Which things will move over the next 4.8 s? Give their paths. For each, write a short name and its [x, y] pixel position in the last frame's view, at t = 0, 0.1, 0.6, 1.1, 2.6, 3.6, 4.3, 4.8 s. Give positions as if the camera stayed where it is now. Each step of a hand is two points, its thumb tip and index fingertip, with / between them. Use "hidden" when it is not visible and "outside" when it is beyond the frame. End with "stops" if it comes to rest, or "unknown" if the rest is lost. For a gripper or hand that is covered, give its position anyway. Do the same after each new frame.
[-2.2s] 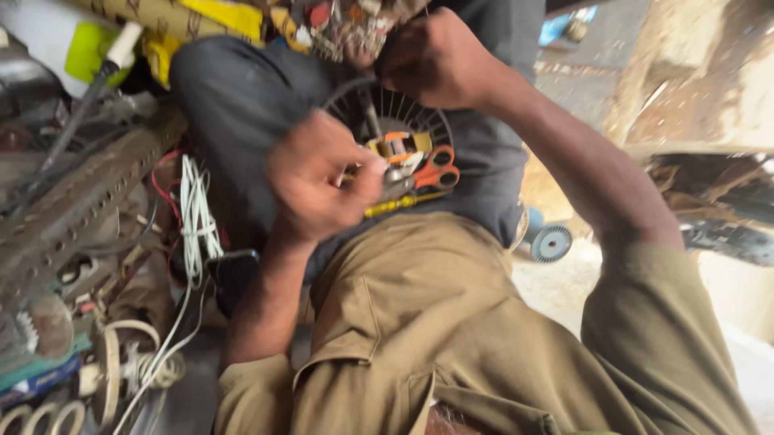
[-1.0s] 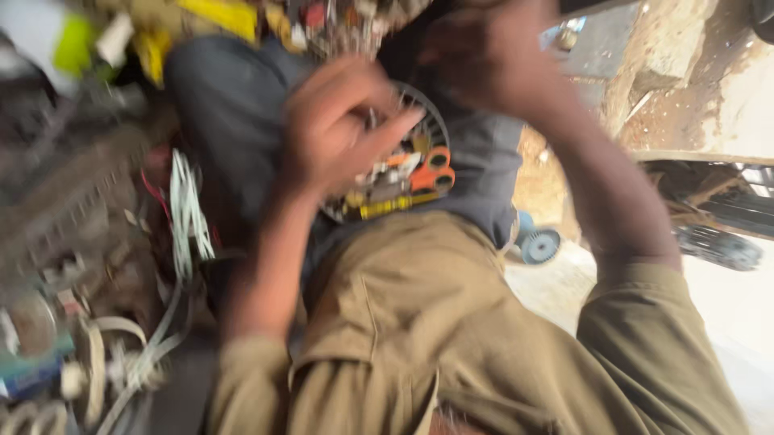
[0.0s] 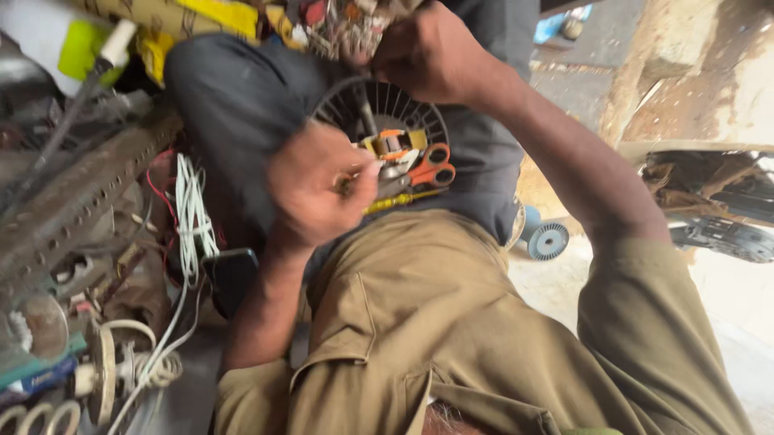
thin copper winding wire: hidden hidden hidden [374, 81] hidden hidden [392, 30] [394, 37]
left hand: [366, 178]/[355, 171] [387, 115]/[374, 110] [345, 142]/[339, 141] [369, 165]/[362, 163] [401, 168]/[387, 158] [378, 135]/[369, 123] [369, 187]/[360, 188] [373, 190]/[375, 184]
right hand: [387, 79]/[389, 75] [418, 68]/[419, 61] [406, 57]/[398, 59] [386, 84]/[380, 77] [439, 80]/[438, 78] [425, 206]/[440, 195] [377, 123]/[377, 111] [391, 153]/[376, 144]

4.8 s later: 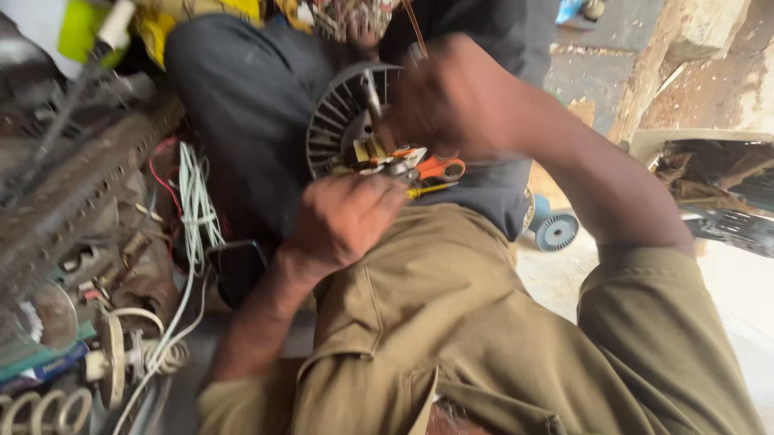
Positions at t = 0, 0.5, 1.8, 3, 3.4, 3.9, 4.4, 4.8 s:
fan motor stator with steel shaft: [387, 155] [387, 155] [387, 155] [387, 155] [385, 149] [388, 146] [400, 145] [400, 145]
thin copper winding wire: [414, 27] [448, 58] hidden [377, 34] [469, 65] [456, 51] [440, 34] [425, 18]
left hand: [385, 189]/[388, 183] [384, 128]/[375, 108] [372, 104]/[372, 101] [409, 157]/[405, 145] [418, 116]/[400, 97] [418, 106]/[394, 95] [409, 110]/[393, 103] [389, 181]/[384, 178]
right hand: [406, 151]/[390, 141] [465, 219]/[439, 194] [432, 244]/[429, 235] [432, 160]/[431, 152] [463, 144]/[462, 142] [459, 56]/[460, 63] [423, 83]/[423, 74] [412, 103]/[410, 92]

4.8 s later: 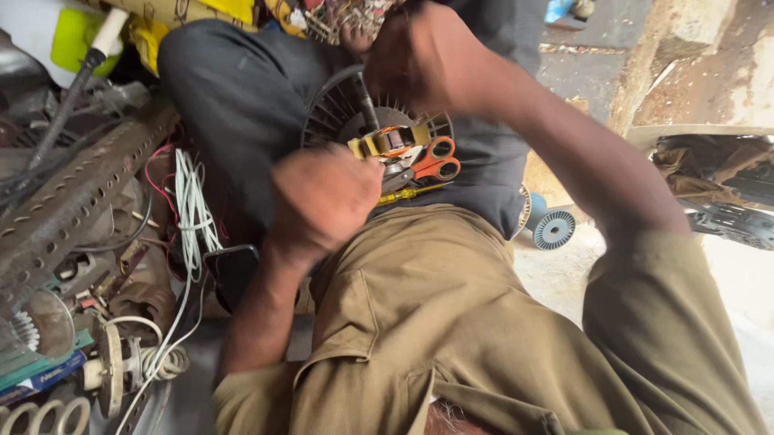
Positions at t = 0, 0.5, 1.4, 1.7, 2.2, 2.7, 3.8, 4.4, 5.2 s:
left hand: [379, 184]/[373, 181] [357, 166]/[347, 167] [409, 80]/[394, 66] [358, 151]/[352, 149] [370, 159]/[362, 158] [358, 160]/[350, 164] [381, 167]/[358, 164] [368, 126]/[354, 131] [399, 63]/[380, 70]
right hand: [399, 107]/[396, 96] [403, 142]/[395, 127] [463, 184]/[476, 177] [397, 68]/[386, 65] [400, 95]/[397, 84] [404, 107]/[393, 102] [379, 81]/[380, 79] [397, 54]/[397, 49] [453, 184]/[461, 186]

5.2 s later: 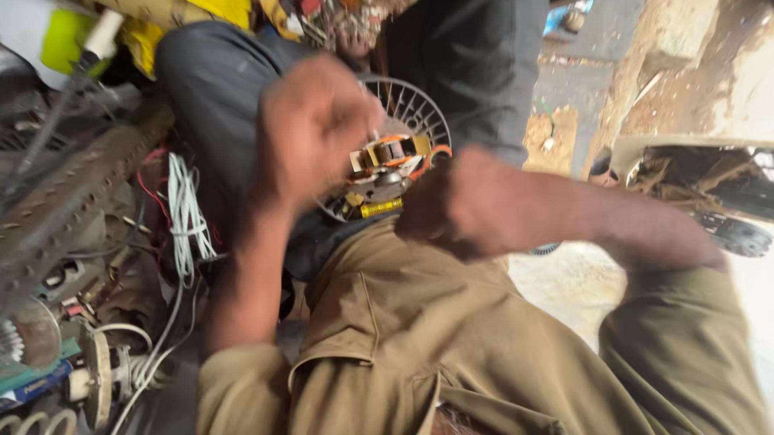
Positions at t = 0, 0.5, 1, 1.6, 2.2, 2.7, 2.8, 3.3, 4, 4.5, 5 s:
fan motor stator with steel shaft: [389, 155] [389, 155] [385, 151] [393, 161] [393, 161] [393, 161] [393, 161] [393, 161] [406, 161] [413, 161] [413, 161]
thin copper winding wire: hidden hidden hidden hidden [411, 73] [331, 102] [313, 109] hidden hidden hidden hidden
left hand: [398, 89]/[379, 94] [406, 97]/[386, 93] [401, 112]/[385, 96] [378, 129]/[360, 135] [387, 215]/[388, 205] [328, 103]/[312, 96] [354, 169]/[343, 156] [407, 167]/[393, 164] [446, 118]/[426, 106] [425, 116]/[397, 108] [392, 136]/[379, 137]
right hand: [446, 200]/[454, 201] [451, 194]/[460, 189] [468, 202]/[482, 195] [436, 207]/[436, 198] [411, 180]/[393, 168] [382, 237]/[392, 233] [378, 239]/[385, 230] [428, 96]/[419, 87] [468, 135]/[458, 132] [436, 110]/[437, 110] [430, 77]/[429, 79]

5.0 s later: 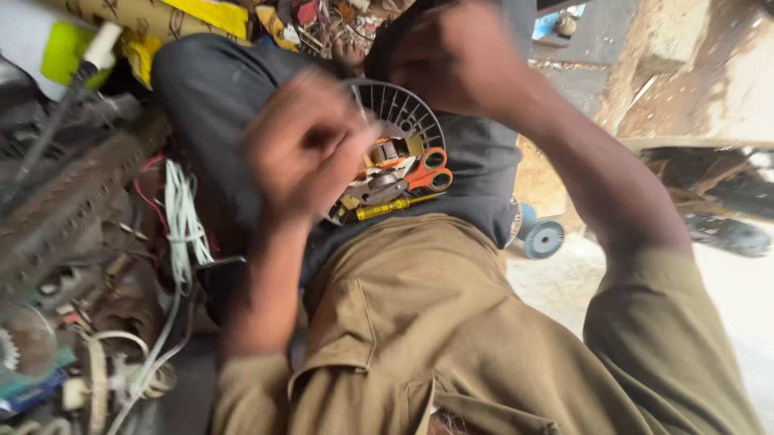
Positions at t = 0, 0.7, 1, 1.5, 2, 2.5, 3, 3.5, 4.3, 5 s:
fan motor stator with steel shaft: [386, 153] [371, 156] [376, 156] [376, 156] [377, 157] [377, 153] [367, 159] [356, 175] [370, 165] [397, 154]
thin copper winding wire: hidden [440, 107] [393, 42] [410, 60] [429, 51] [347, 76] [358, 70] [369, 64] [332, 97] hidden
left hand: [362, 135]/[349, 137] [403, 123]/[386, 107] [373, 198]/[364, 193] [400, 201]/[404, 189] [395, 112]/[367, 105] [381, 112]/[375, 101] [395, 132]/[381, 114] [366, 194]/[363, 189] [349, 173]/[347, 164] [373, 162]/[376, 151]
right hand: [401, 75]/[401, 77] [437, 176]/[441, 168] [381, 132]/[379, 117] [400, 183]/[407, 174] [486, 9]/[479, 12] [444, 252]/[442, 242] [448, 155]/[440, 147] [359, 176]/[350, 163] [401, 119]/[403, 65] [413, 173]/[415, 132]

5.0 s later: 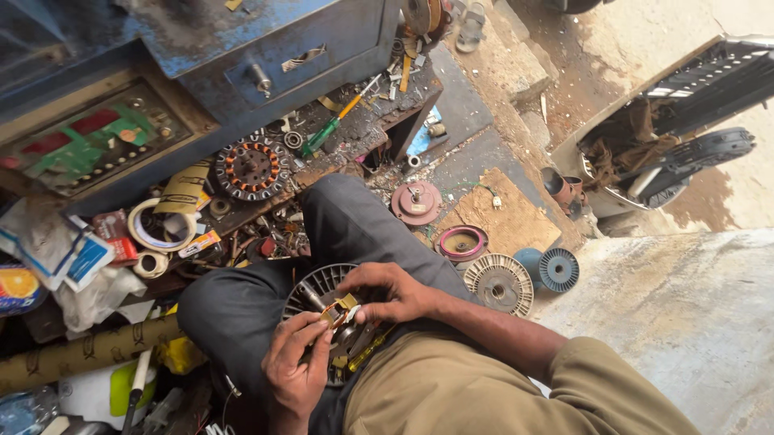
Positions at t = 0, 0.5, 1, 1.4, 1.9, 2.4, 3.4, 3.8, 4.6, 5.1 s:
fan motor stator with steel shaft: [339, 313] [326, 314] [323, 316] [324, 314] [321, 316] [317, 324] [322, 315] stops
left hand: [328, 330]/[322, 322] [323, 327]/[314, 322] [322, 328]/[311, 330] [317, 322]/[309, 326] [313, 325]/[304, 327] [317, 337]/[308, 331] [316, 333]/[305, 331] [315, 336]/[305, 332] [317, 333]/[310, 328] [314, 298]/[308, 302]
right hand: [359, 318]/[343, 291] [340, 311]/[340, 303] [340, 314]/[333, 299] [338, 314]/[331, 303] [339, 314]/[331, 300] [296, 317]/[282, 327] [304, 305]/[300, 298] [306, 307]/[302, 300] [308, 305]/[303, 299] [301, 286]/[297, 278]

